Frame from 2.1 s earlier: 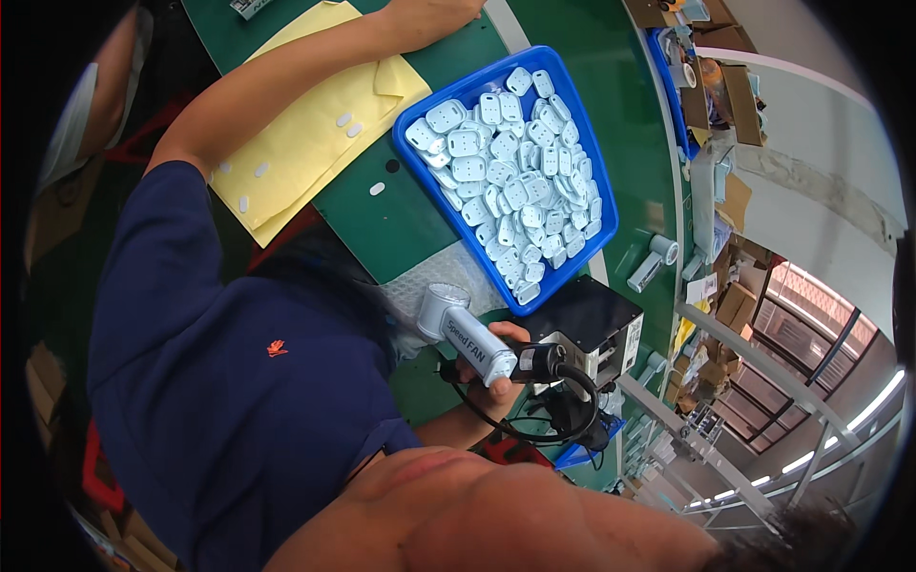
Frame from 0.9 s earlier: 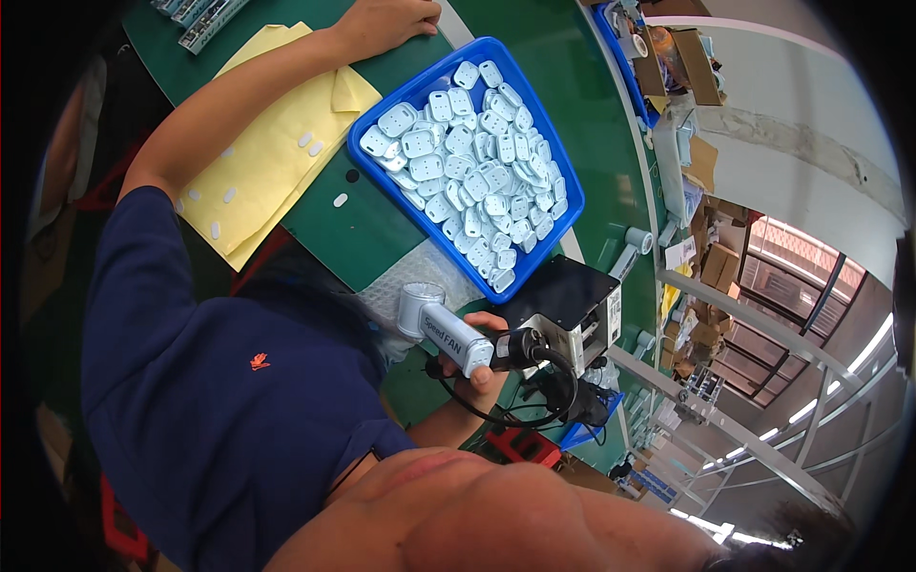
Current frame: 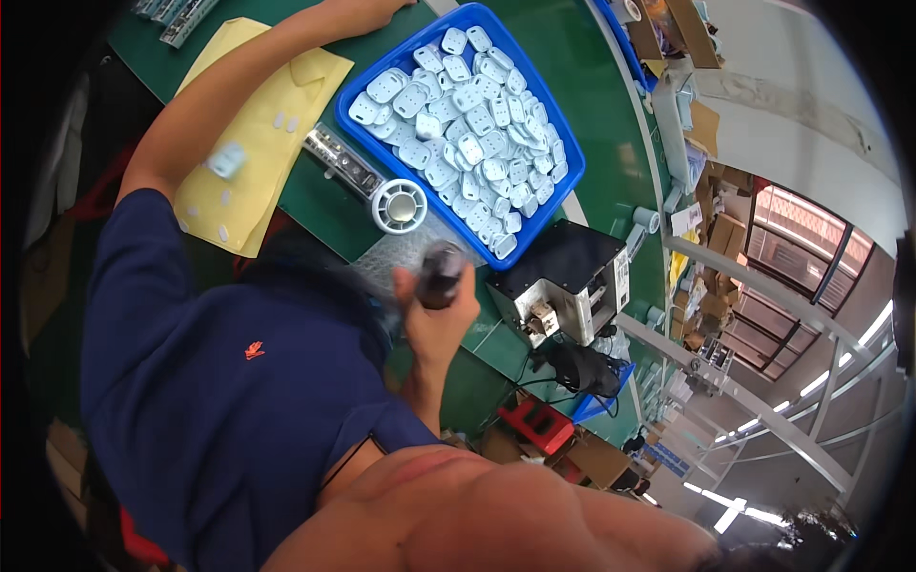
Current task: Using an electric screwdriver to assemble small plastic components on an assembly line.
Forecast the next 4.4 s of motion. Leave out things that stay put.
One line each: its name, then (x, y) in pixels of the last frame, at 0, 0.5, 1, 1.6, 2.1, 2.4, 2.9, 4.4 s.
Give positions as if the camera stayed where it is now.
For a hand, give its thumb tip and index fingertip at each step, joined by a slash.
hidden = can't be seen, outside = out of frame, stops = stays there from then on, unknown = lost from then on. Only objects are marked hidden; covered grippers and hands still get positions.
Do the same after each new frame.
black electric screwdriver: (441, 275) (407, 259) (331, 264) (369, 250) (303, 265) (212, 281) (190, 267) (199, 195)
left hand: (417, 2)/outside (444, 8)/outside (404, 8)/(396, 3) (429, 3)/outside outside outside outside (422, 3)/outside
right hand: (397, 272)/(440, 248) (367, 266)/(419, 218) (310, 289)/(332, 216) (333, 267)/(364, 213) (285, 293)/(302, 223) (220, 317)/(203, 223) (204, 315)/(176, 226) (176, 222)/(179, 186)

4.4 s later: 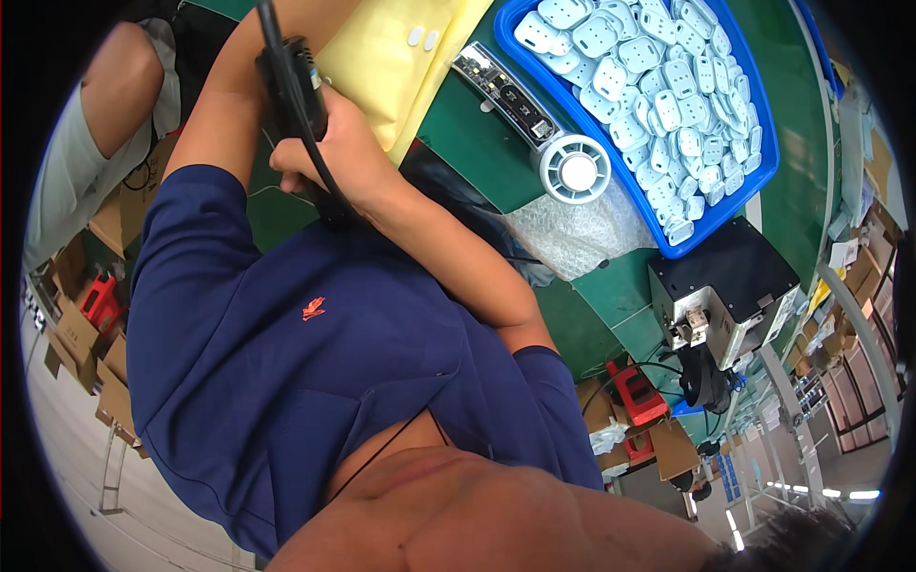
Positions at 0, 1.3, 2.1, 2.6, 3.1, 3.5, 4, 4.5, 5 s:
black electric screwdriver: (305, 122) (387, 72) (354, 98) (572, 211) (663, 382) (671, 364) (658, 378) stops
right hand: (274, 157)/(278, 112) (353, 73)/(367, 15) (311, 110)/(317, 53) (488, 237)/(521, 113) (632, 349)/(701, 324) (656, 332)/(705, 319) (643, 354)/(685, 333) (631, 343)/(679, 332) (636, 347)/(680, 334)

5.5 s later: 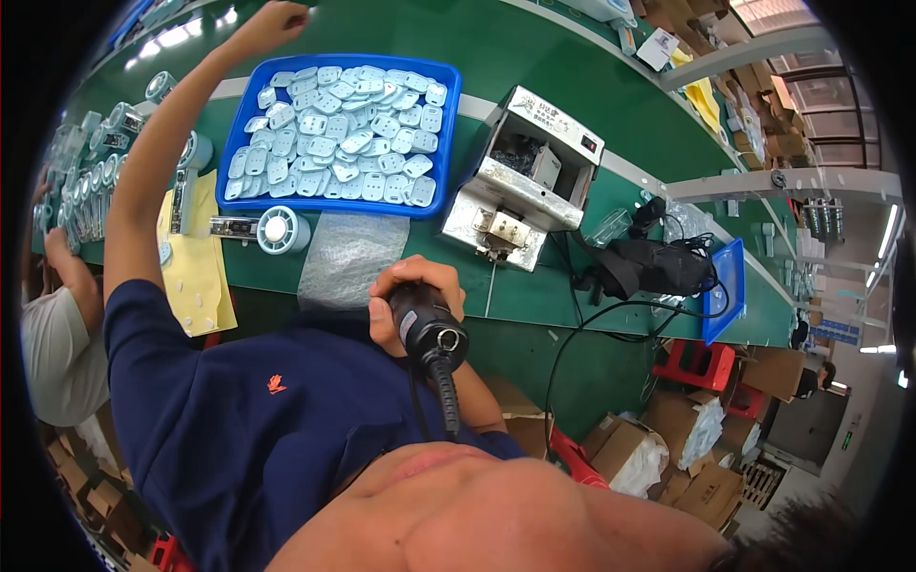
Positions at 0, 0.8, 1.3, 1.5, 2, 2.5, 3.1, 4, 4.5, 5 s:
black electric screwdriver: (426, 326) (442, 325) (467, 286) (437, 202) (306, 180) (278, 207) (283, 266) (439, 225) (498, 282) (521, 297)
light blue handheld fan body: (259, 229) (259, 229) (259, 229) (259, 229) (259, 229) (259, 229) (259, 229) (267, 239) (368, 276) (396, 283)
light blue plastic end cap: (165, 253) (165, 253) (165, 253) (165, 253) (165, 253) (163, 272) (239, 291) (369, 260) (398, 315) (414, 282)
left hand: (297, 28)/(299, 21) (316, 0)/outside (209, 152)/(206, 130) (185, 234)/(173, 217) (175, 264)/(160, 248) (176, 271)/(160, 265) (248, 304)/(240, 271) (225, 273)/(225, 239) (360, 364)/(380, 240) (403, 330)/(426, 268)
right hand: (365, 300)/(394, 269) (383, 299)/(410, 268) (409, 276)/(463, 225) (381, 214)/(455, 161) (264, 239)/(313, 144) (249, 270)/(268, 200) (272, 310)/(262, 230) (377, 258)/(409, 193) (406, 316)/(443, 242) (483, 327)/(502, 253)

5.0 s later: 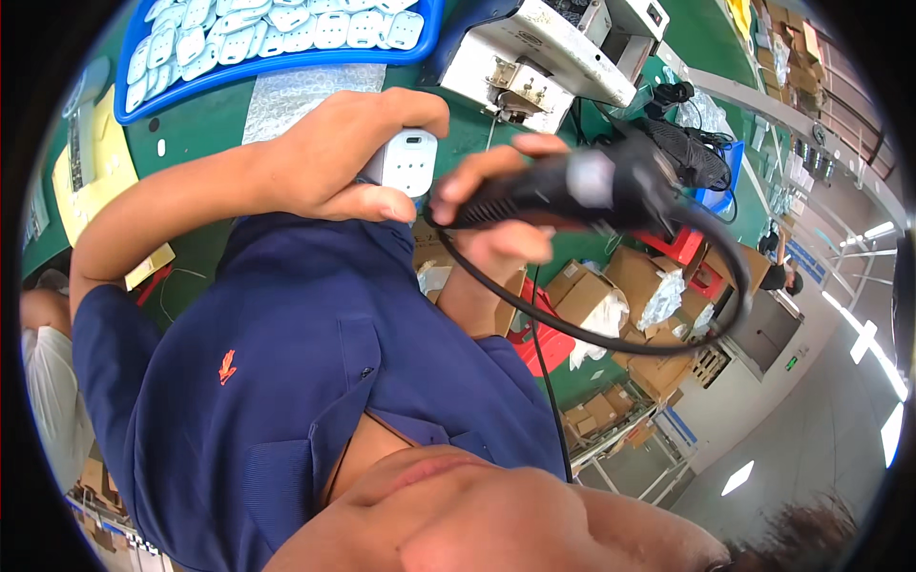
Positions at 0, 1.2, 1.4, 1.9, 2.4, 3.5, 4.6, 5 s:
black electric screwdriver: (565, 193) (623, 364) (607, 337) (591, 320) (655, 327) (665, 182) (664, 204) (667, 193)
light blue handheld fan body: (375, 157) (384, 176) (393, 177) stops
light blue plastic end cap: (409, 162) (431, 185) (437, 190) (436, 195) (432, 191) (437, 187) (436, 191) (435, 194)
left hand: (401, 233)/(416, 133) (408, 259)/(451, 144) (414, 259)/(459, 147) (417, 261)/(457, 154) (404, 263)/(452, 151) (408, 256)/(452, 147) (406, 262)/(451, 154) (404, 265)/(451, 154)
right hand: (527, 241)/(528, 121) (709, 466)/(793, 441) (697, 460)/(780, 426) (675, 457)/(759, 395) (711, 444)/(801, 351) (747, 291)/(739, 127) (726, 325)/(746, 159) (727, 310)/(741, 144)

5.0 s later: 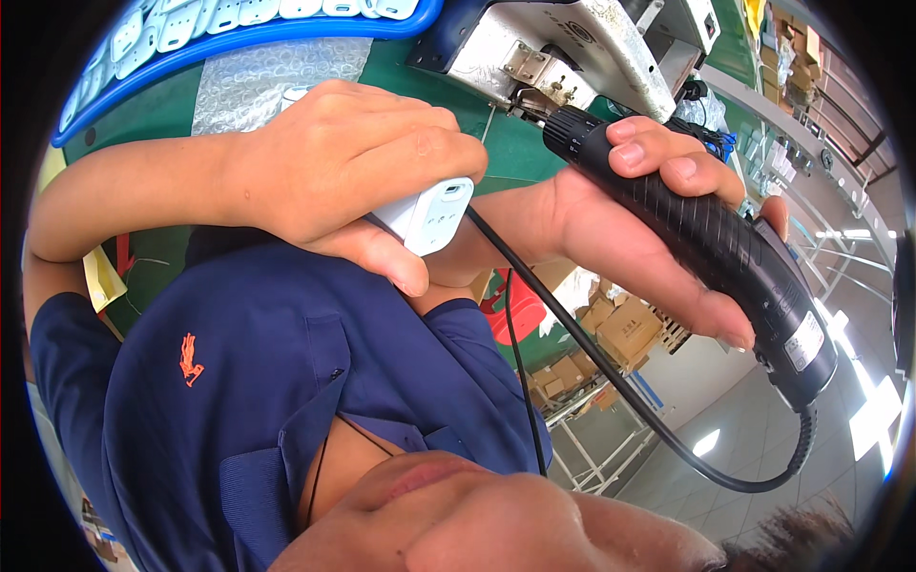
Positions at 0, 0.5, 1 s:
black electric screwdriver: (701, 240) (699, 229) (685, 252)
right hand: (739, 371)/(787, 208) (740, 384)/(798, 212) (722, 392)/(783, 207)

